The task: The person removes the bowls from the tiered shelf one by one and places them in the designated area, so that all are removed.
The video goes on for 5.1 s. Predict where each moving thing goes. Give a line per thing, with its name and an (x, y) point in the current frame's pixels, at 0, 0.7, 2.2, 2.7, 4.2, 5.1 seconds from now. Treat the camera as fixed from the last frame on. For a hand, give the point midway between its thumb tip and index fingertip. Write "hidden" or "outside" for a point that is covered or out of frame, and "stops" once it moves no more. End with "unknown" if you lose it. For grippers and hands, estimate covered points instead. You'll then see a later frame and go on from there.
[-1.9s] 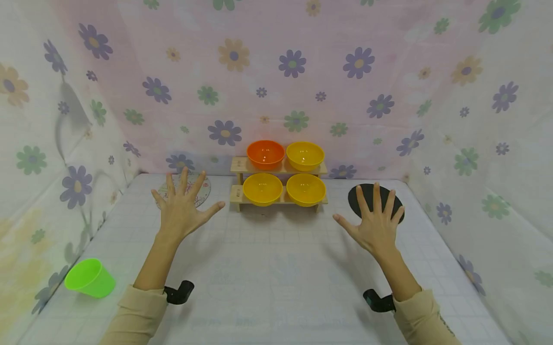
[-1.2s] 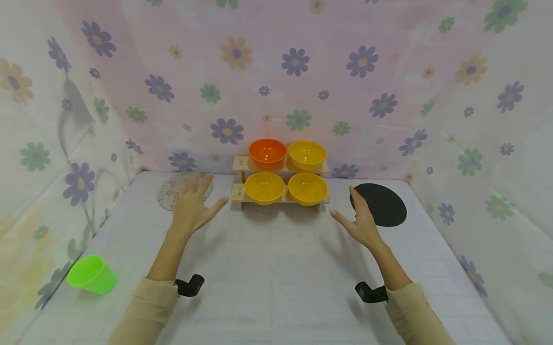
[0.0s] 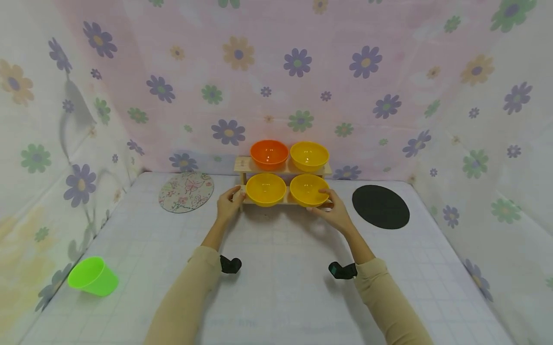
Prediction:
yellow plastic bowl: (309, 191) (312, 201) (265, 236) stops
yellow plastic bowl: (265, 190) (265, 190) (265, 190) (265, 190) (272, 193) (299, 213)
right hand: (321, 199) (324, 207) (278, 241) (288, 217) (285, 198) (311, 219)

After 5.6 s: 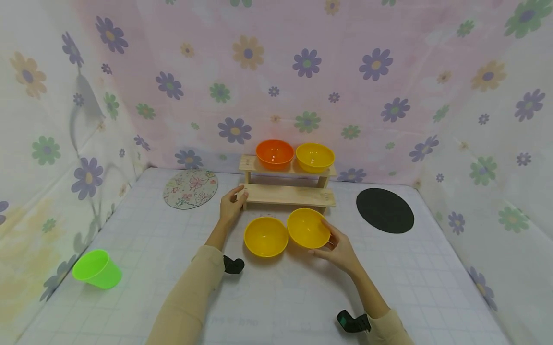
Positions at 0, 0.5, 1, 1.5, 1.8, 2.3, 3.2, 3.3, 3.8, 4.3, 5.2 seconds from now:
yellow plastic bowl: (314, 157) (314, 157) (314, 157) (314, 157) (314, 157) (314, 157) (316, 157) (316, 157) (316, 157) (318, 160) (328, 180)
right hand: (321, 235) (322, 242) (322, 242) (328, 225) (338, 198) (336, 168) (327, 159) (327, 159) (327, 160) (330, 164) (341, 185)

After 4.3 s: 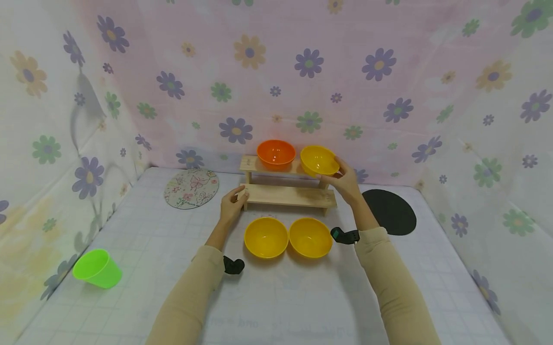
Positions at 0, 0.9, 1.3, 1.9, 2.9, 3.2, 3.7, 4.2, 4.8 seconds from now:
yellow plastic bowl: (320, 161) (329, 181) (334, 194) (347, 214) (353, 234) (354, 237) stops
right hand: (332, 165) (343, 186) (348, 200) (361, 220) (367, 241) (367, 244) (366, 246) (369, 225) (336, 190)

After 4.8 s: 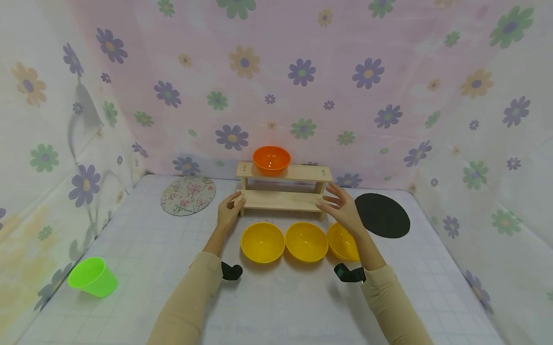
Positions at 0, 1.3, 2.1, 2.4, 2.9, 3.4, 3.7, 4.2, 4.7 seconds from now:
orange plastic bowl: (271, 161) (271, 161) (274, 161) (280, 163) (284, 171) (287, 181) (289, 188) (297, 199) (316, 208)
right hand: (330, 193) (287, 164) (287, 165) (292, 168) (297, 175) (302, 185) (303, 193) (311, 204) (329, 214)

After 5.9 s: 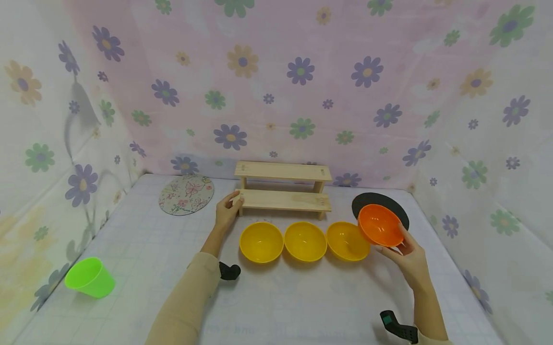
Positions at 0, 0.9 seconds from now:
orange plastic bowl: (381, 226) (391, 242)
right hand: (396, 233) (407, 249)

